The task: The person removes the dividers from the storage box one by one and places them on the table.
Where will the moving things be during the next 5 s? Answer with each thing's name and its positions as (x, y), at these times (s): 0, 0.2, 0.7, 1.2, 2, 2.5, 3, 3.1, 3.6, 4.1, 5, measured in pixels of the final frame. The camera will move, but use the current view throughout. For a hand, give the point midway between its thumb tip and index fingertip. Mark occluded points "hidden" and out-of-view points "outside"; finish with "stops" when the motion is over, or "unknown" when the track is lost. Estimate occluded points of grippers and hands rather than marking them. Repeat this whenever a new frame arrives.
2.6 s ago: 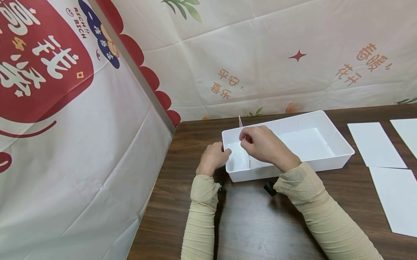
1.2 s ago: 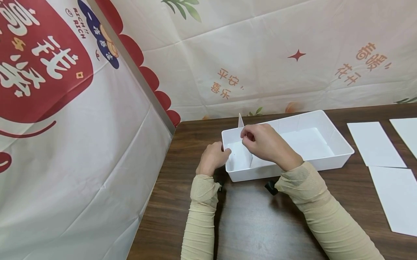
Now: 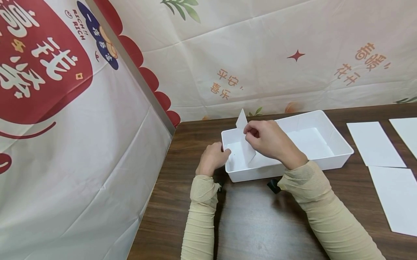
white plastic divider: (246, 138) (245, 138) (251, 132) (256, 128) (260, 126) (260, 126) (261, 126) (262, 126) (271, 126) (288, 127) (311, 133)
right hand: (254, 134) (254, 133) (258, 130) (266, 127) (271, 125) (271, 125) (272, 125) (273, 126) (282, 125) (300, 125) (324, 133)

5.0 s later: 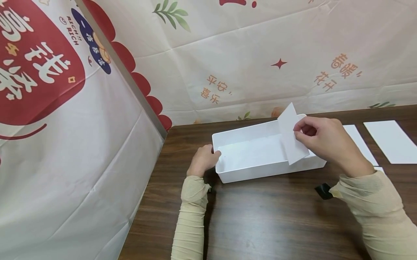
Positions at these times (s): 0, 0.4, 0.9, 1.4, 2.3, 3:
white plastic divider: (293, 134) (303, 138) (314, 139) (319, 141) (339, 147) (352, 150)
right hand: (303, 134) (313, 137) (324, 138) (330, 140) (355, 146) (369, 149)

